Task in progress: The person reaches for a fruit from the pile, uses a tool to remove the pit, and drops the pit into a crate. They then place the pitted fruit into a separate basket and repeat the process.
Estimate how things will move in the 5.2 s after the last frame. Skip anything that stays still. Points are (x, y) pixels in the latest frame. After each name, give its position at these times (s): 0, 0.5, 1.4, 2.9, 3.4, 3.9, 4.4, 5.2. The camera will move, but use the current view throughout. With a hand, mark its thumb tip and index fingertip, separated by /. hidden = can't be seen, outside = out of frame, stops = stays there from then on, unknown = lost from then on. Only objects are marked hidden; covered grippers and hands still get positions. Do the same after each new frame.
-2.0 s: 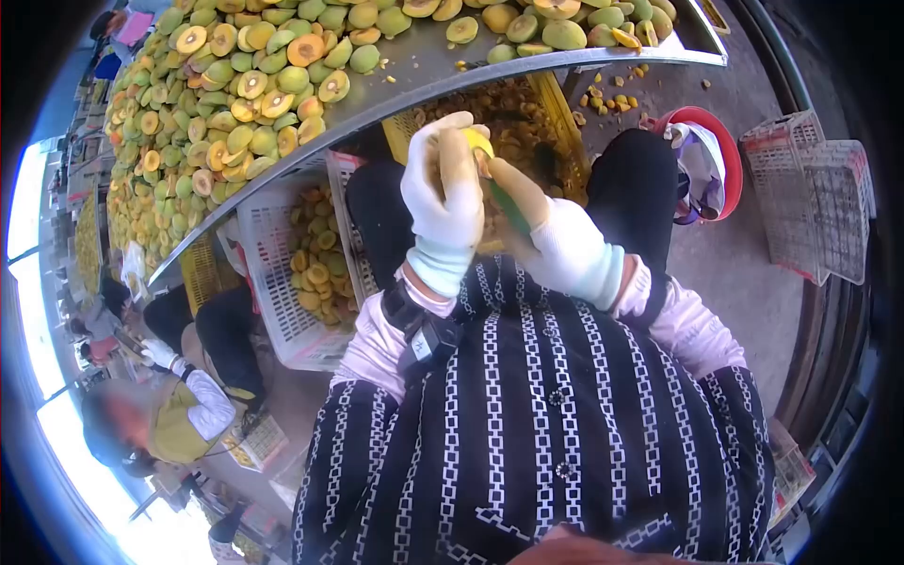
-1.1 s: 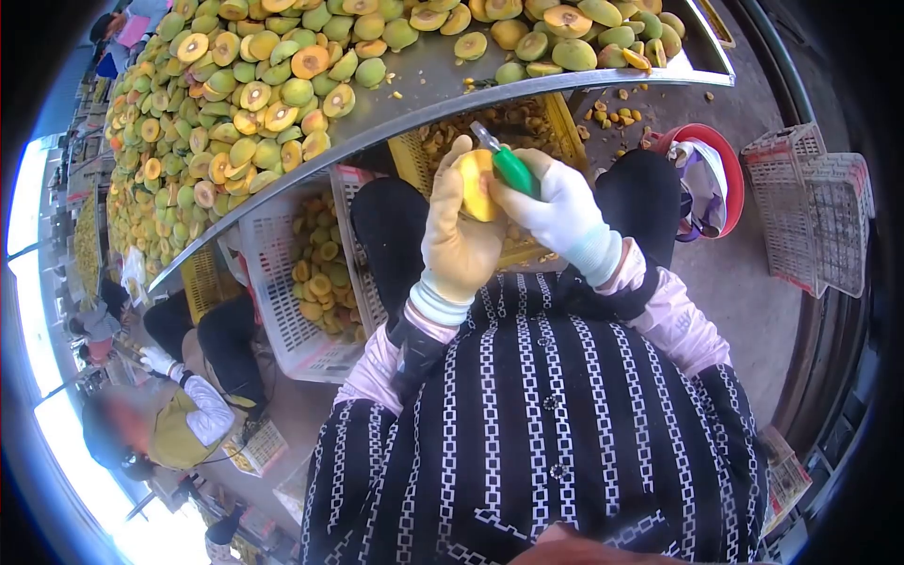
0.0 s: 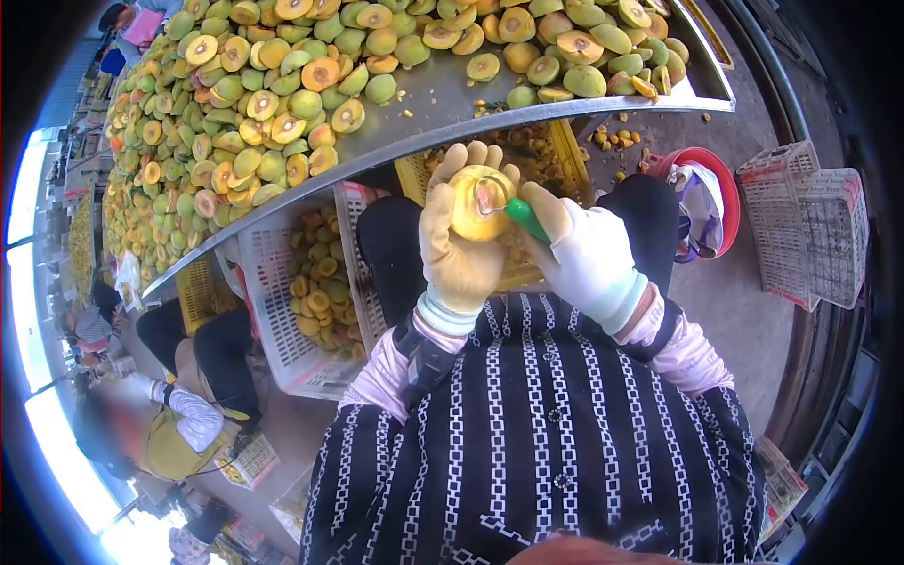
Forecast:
green-handled pitting tool: (520, 213) (505, 233) (501, 229) (484, 241) (491, 242) (487, 240) (495, 250) (494, 238)
yellow peach half: (479, 202) (474, 218) (470, 219) (471, 214) (479, 215) (481, 212) (484, 220) (490, 208)
reddish-brown peach pit: (486, 196) (478, 215) (473, 213) hidden hidden hidden hidden (487, 207)
left hand: (435, 191)/(458, 149) (426, 203)/(451, 166) (430, 186)/(467, 175) (441, 185)/(460, 184) (446, 187)/(465, 187) (452, 183)/(472, 188) (458, 201)/(472, 192) (458, 188)/(481, 184)
right hand: (528, 234)/(531, 198) (510, 261)/(521, 242) (512, 252)/(519, 234) (480, 284)/(486, 276) (488, 283)/(497, 285) (490, 271)/(497, 271) (497, 282)/(510, 288) (489, 270)/(496, 261)

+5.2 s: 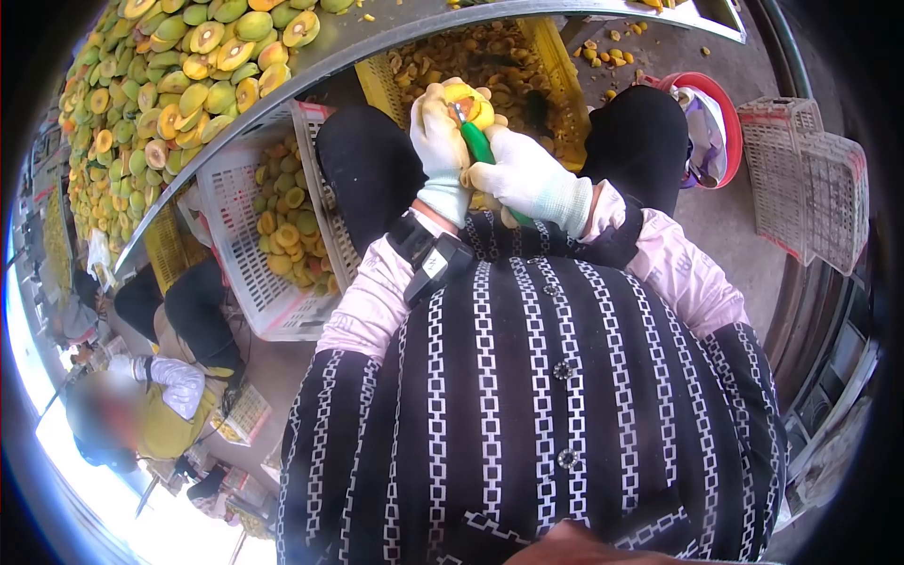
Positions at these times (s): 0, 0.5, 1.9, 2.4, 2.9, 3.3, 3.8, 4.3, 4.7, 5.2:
green-handled pitting tool: (473, 140) (526, 84) (536, 120) (523, 114) (502, 107) (483, 131) (515, 108) (498, 62) (560, 78) (539, 76)
yellow peach half: (468, 109) (450, 109) (459, 125) (455, 133) (399, 143) hidden hidden hidden hidden hidden
yellow-green peach half: (301, 28) (301, 28) (301, 28) (301, 28) (301, 28) (301, 28) (319, 24) (443, 79) (494, 107) (472, 79)
reddish-brown peach pit: (463, 107) (525, 48) hidden hidden hidden hidden hidden hidden hidden hidden
left hand: (428, 87)/(456, 83) (416, 87)/(444, 89) (447, 125)/(435, 94) (452, 133)/(433, 95) (394, 148)/(370, 110) (263, 162)/(230, 150) (326, 37)/(299, 2) (459, 80)/(462, 55) (458, 96)/(478, 56) (430, 72)/(453, 38)
right hand: (469, 177)/(476, 168) (521, 104)/(536, 95) (525, 142)/(525, 105) (518, 133)/(519, 97) (498, 124)/(498, 91) (484, 144)/(481, 118) (521, 130)/(517, 95) (491, 90)/(472, 62) (526, 110)/(521, 79) (510, 111)/(506, 86)

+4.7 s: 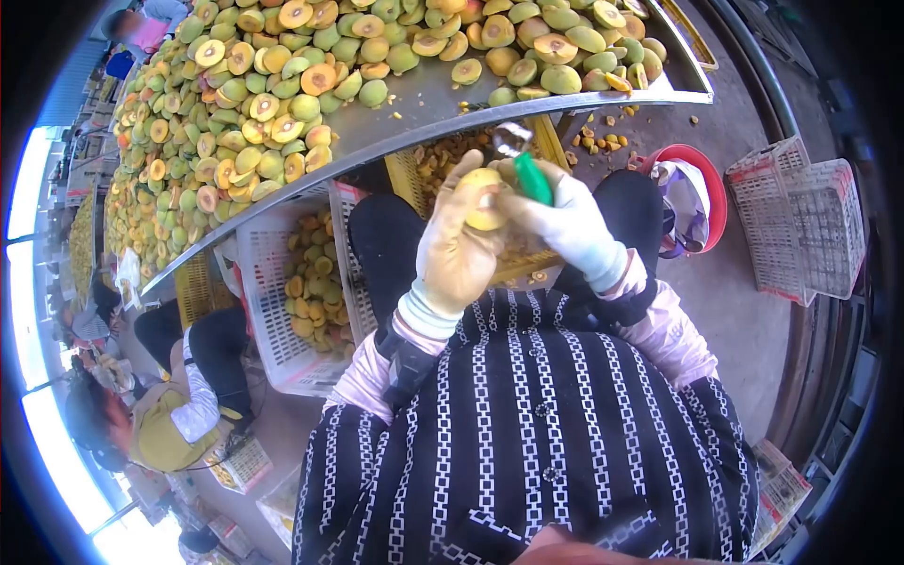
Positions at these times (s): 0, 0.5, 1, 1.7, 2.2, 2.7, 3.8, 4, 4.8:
green-handled pitting tool: (530, 172) (514, 172) (512, 188) (464, 209) (448, 199) (446, 215) (441, 220) (454, 220) (500, 211)
yellow-green peach half: (482, 198) (468, 177) (466, 177) (433, 190) (416, 185) (418, 194) (432, 190) (438, 190) (338, 233)
left hand: (455, 190)/(471, 159) (438, 171)/(455, 144) (416, 155)/(461, 129) (380, 171)/(425, 151) (379, 163)/(414, 147) (380, 168)/(416, 160) (389, 162)/(428, 161) (404, 167)/(433, 165) (315, 240)/(325, 213)
right hand: (502, 199)/(504, 174) (492, 200)/(492, 181) (517, 209)/(520, 169) (477, 239)/(482, 224) (441, 234)/(452, 207) (449, 243)/(458, 215) (432, 247)/(451, 260) (456, 244)/(456, 255) (486, 226)/(495, 227)

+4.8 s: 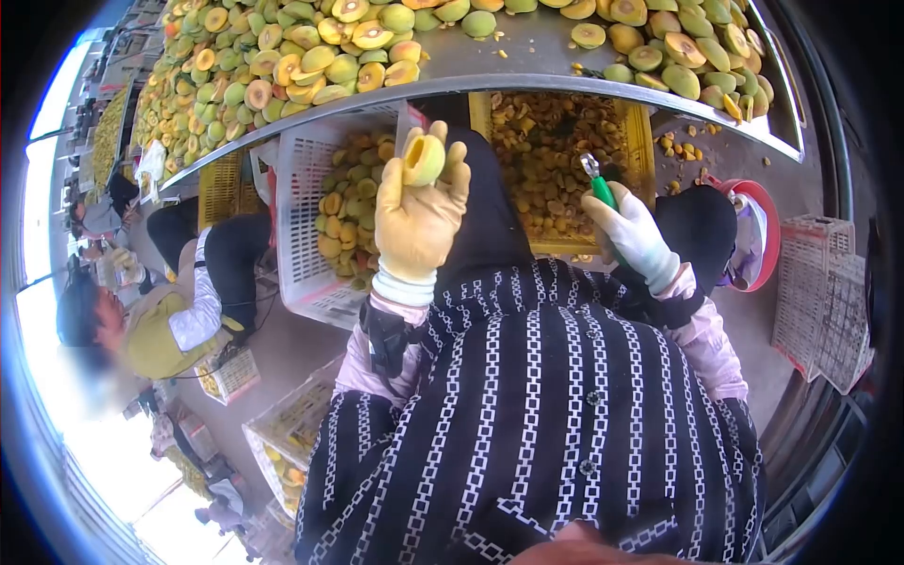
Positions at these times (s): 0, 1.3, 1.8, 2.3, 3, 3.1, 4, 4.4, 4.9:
green-handled pitting tool: (600, 189) (616, 175) (599, 181) (606, 197) (637, 232) (634, 236) (581, 213) (568, 206) (606, 198)
yellow-green peach half: (422, 160) (500, 182) hidden hidden hidden hidden hidden hidden hidden
orange-fleshed peach half: (452, 10) (452, 10) (452, 10) (447, 5) (572, 178) (582, 188) (571, 181) (553, 176) (560, 158)
left hand: (395, 160)/(415, 134) (503, 175)/(496, 146) (461, 21)/(437, 10) outside (524, 142)/(589, 128) (537, 144)/(598, 140) (544, 136)/(581, 138) (529, 130)/(562, 138) (513, 114)/(560, 112)
right hand: (584, 200)/(587, 202) (609, 190)/(617, 159) (594, 194)/(600, 171) (600, 210)/(603, 181) (627, 253)/(651, 207) (629, 256)/(650, 213) (577, 238)/(596, 220) (568, 232)/(576, 210) (598, 210)/(609, 183)

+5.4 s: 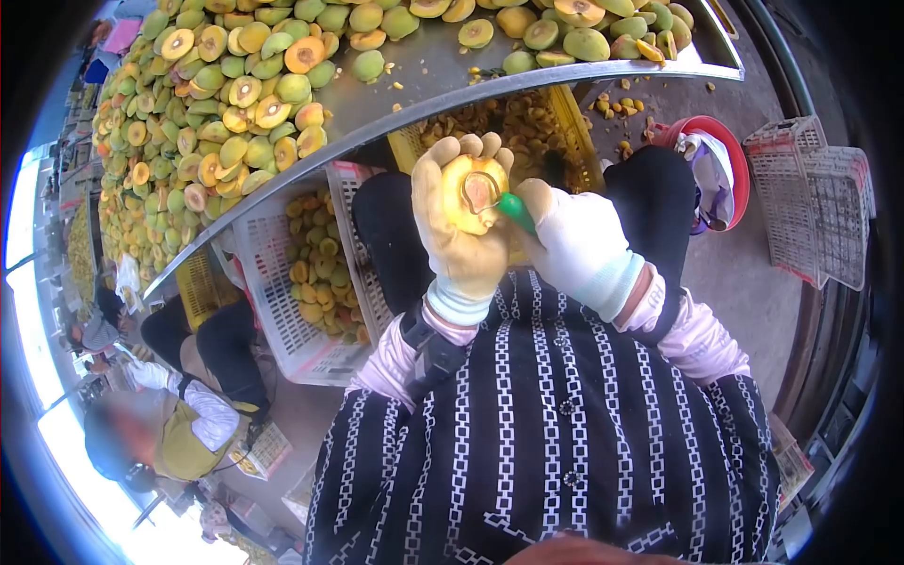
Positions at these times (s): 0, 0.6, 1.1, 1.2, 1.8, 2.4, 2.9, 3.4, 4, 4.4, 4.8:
green-handled pitting tool: (511, 208) (491, 215) (543, 126) (548, 109) (560, 212) (525, 216) (506, 236) (497, 216) (481, 224) stops
orange-fleshed peach half: (473, 194) (448, 200) (495, 169) (487, 190) (484, 190) (484, 214) (470, 223) (464, 203) (457, 198) stops
left hand: (418, 172)/(451, 144) (395, 179)/(433, 154) (468, 173)/(502, 123) (445, 161)/(493, 144) (436, 172)/(466, 135) (424, 183)/(474, 155) (409, 174)/(476, 173) (417, 176)/(454, 160) (412, 167)/(449, 163) stops
right hand: (516, 224)/(533, 211) (492, 239)/(500, 214) (514, 159)/(504, 134) (513, 138)/(508, 108) (567, 227)/(563, 183) (543, 233)/(545, 211) (515, 262)/(520, 239) (493, 241)/(507, 209) (484, 272)/(491, 264) (483, 269)/(498, 268) (480, 269)/(489, 276)

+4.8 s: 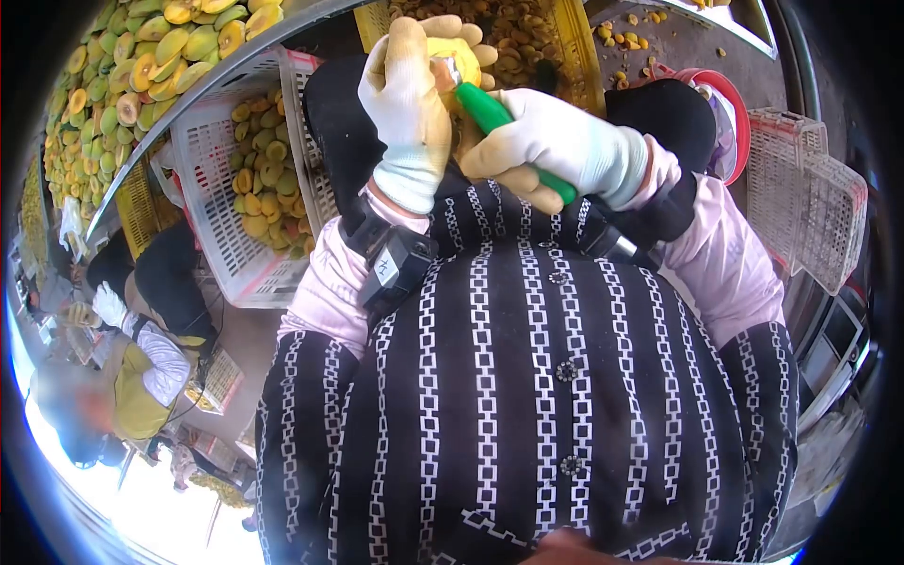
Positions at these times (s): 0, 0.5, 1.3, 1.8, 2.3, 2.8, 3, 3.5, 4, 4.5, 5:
green-handled pitting tool: (482, 109) (488, 106) (512, 124) (500, 132) (494, 131) (508, 114) (556, 89) (555, 205) (606, 97) (580, 125) (542, 117)
orange-fleshed peach half: (452, 69) (460, 71) (489, 92) (482, 90) (485, 98) (482, 89) (485, 102) (529, 221) (514, 172) (502, 135) (507, 138)
left hand: (402, 22)/(451, 30) (405, 30)/(461, 32) (459, 59)/(475, 56) (440, 61)/(468, 49) (452, 69)/(482, 70) (454, 68)/(489, 72) (452, 73)/(490, 85) (552, 159)/(566, 176) (505, 105)/(519, 102) (524, 150)/(502, 83) (516, 154)/(522, 97)
right hand: (478, 166)/(487, 177) (487, 163)/(505, 169) (504, 159)/(511, 147) (494, 175)/(500, 167) (498, 167)/(508, 146) (525, 143)/(530, 129) (552, 115)/(563, 99) (547, 228)/(540, 193) (578, 105)/(583, 95) (543, 137)/(538, 112) (532, 133)/(532, 106)

